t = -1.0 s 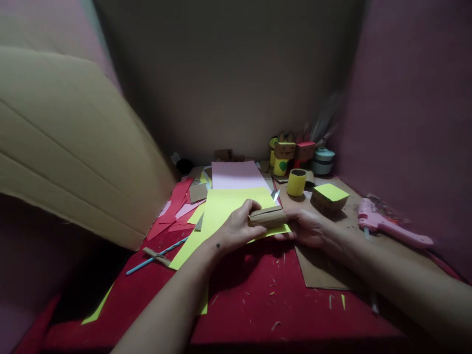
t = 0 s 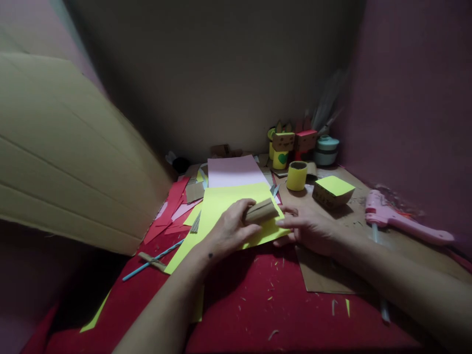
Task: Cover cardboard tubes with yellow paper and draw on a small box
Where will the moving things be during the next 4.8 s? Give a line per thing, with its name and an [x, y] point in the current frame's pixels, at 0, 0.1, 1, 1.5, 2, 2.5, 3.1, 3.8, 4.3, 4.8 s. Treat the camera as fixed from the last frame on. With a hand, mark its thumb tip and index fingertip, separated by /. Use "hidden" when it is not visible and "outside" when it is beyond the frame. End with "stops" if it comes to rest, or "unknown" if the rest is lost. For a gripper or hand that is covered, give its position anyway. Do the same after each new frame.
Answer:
brown cardboard tube: [261, 211] [249, 202] [268, 218] [268, 219] [274, 235] [274, 242] [279, 248] [276, 236] [277, 238] [254, 219]
large yellow paper sheet: [236, 208] [243, 216] [244, 205] [243, 207] [260, 209] [251, 210] [292, 201] [253, 201] [259, 212] [251, 228]
left hand: [258, 226]/[259, 208] [251, 216]/[248, 200] [280, 234]/[264, 211] [270, 237]/[263, 213] [266, 252]/[250, 221] unknown
right hand: [276, 222]/[268, 212] [277, 232]/[270, 212] unknown

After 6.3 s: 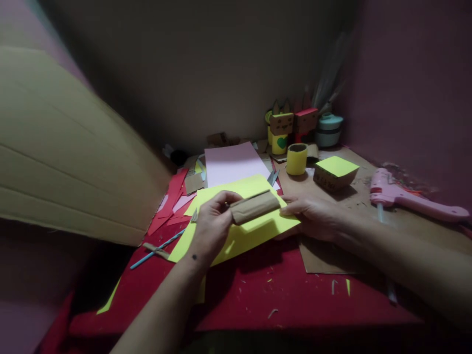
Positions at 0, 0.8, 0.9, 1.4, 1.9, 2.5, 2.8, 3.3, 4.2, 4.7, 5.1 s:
brown cardboard tube: [254, 206] [272, 222] [272, 223] [274, 223] [274, 220] [273, 217] [273, 217] [273, 219] stops
large yellow paper sheet: [237, 221] [233, 206] [233, 207] [230, 209] [237, 201] [242, 199] [240, 196] [240, 201] [243, 200] [239, 200] [237, 201]
left hand: [237, 213]/[244, 206] [246, 224]/[259, 219] [249, 224]/[260, 220] [244, 222]/[260, 216] [255, 225]/[255, 218] [240, 210]/[243, 207] [262, 233]/[257, 204] [267, 234]/[267, 213] [266, 237]/[267, 215] [267, 244]/[264, 209] [272, 238]/[265, 216]
right hand: [279, 216]/[263, 199] [287, 213]/[276, 198] [284, 214]/[275, 199] [281, 217]/[274, 200] [284, 216]/[273, 200] [291, 217]/[274, 195] [290, 216]/[271, 193] [285, 207]/[280, 199] [292, 215]/[277, 199] [287, 218]/[272, 201] [290, 219]/[273, 204]

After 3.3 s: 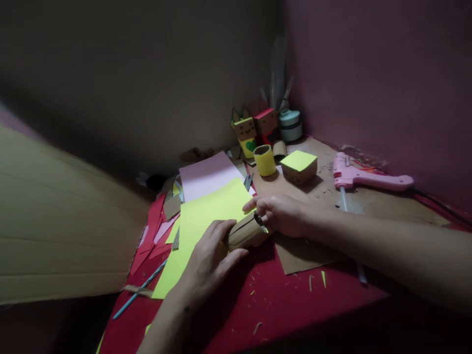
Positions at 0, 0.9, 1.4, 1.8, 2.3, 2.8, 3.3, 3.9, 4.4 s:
brown cardboard tube: [246, 231] [247, 231] [248, 232] [248, 232] [249, 228] [247, 228] [241, 224] stops
large yellow paper sheet: [206, 222] [210, 221] [209, 220] [208, 221] [208, 223] [211, 222] [210, 219] [212, 214] [213, 214]
left hand: [243, 248]/[241, 226] [244, 250]/[242, 227] [244, 258]/[237, 222] [246, 251]/[232, 233] [237, 253]/[233, 238] [235, 241]/[238, 248] [235, 237]/[239, 246] [232, 236]/[233, 249] [233, 239]/[237, 243]
right hand: [253, 217]/[248, 209] [261, 223]/[246, 209] [260, 226]/[244, 211] [261, 226]/[245, 215] [257, 224]/[246, 215] [259, 226]/[247, 215] [255, 222]/[240, 203] [254, 221]/[242, 211] [259, 220]/[236, 211]

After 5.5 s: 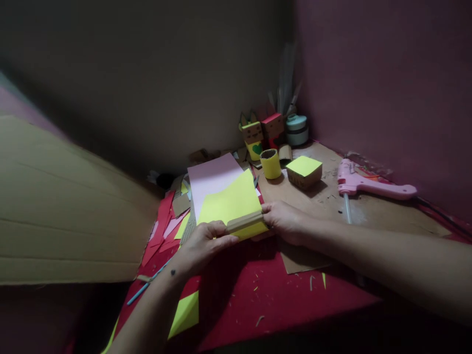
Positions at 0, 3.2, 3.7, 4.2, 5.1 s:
brown cardboard tube: [245, 222] hidden [289, 176] [291, 172] [290, 176]
large yellow paper sheet: [230, 206] hidden [254, 122] [251, 128] [248, 133]
scissors with red and yellow handles: hidden [249, 256] [258, 243] [257, 245] [254, 249]
left hand: [238, 238]/[236, 245] [274, 296]/[279, 259] [278, 272]/[279, 257] unknown

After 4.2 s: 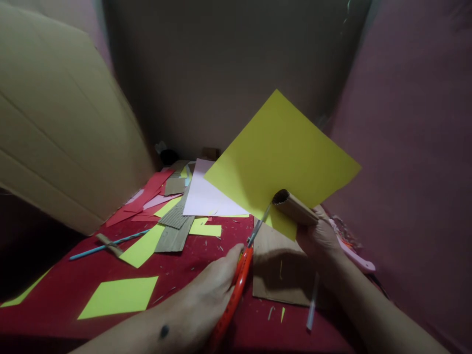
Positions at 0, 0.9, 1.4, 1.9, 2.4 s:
right hand: [301, 203]/[302, 190] [299, 206]/[302, 194] [300, 208]/[300, 196] stops

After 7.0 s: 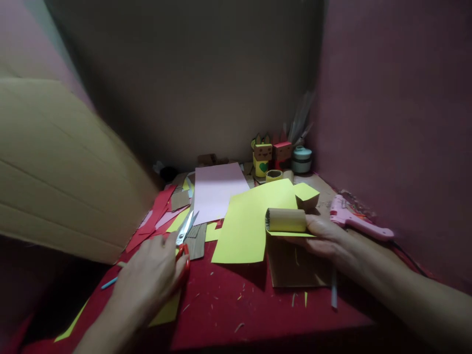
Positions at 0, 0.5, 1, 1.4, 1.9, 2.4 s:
left hand: [188, 251]/[181, 243] [257, 241]/[273, 234] [265, 234]/[268, 245] [266, 235]/[268, 250] [277, 244]/[283, 250] [276, 249]/[282, 252]
right hand: [283, 221]/[275, 210] [292, 217]/[282, 213] [291, 214]/[282, 209] [279, 219]/[266, 214] [280, 212]/[268, 214] [277, 224]/[267, 224]

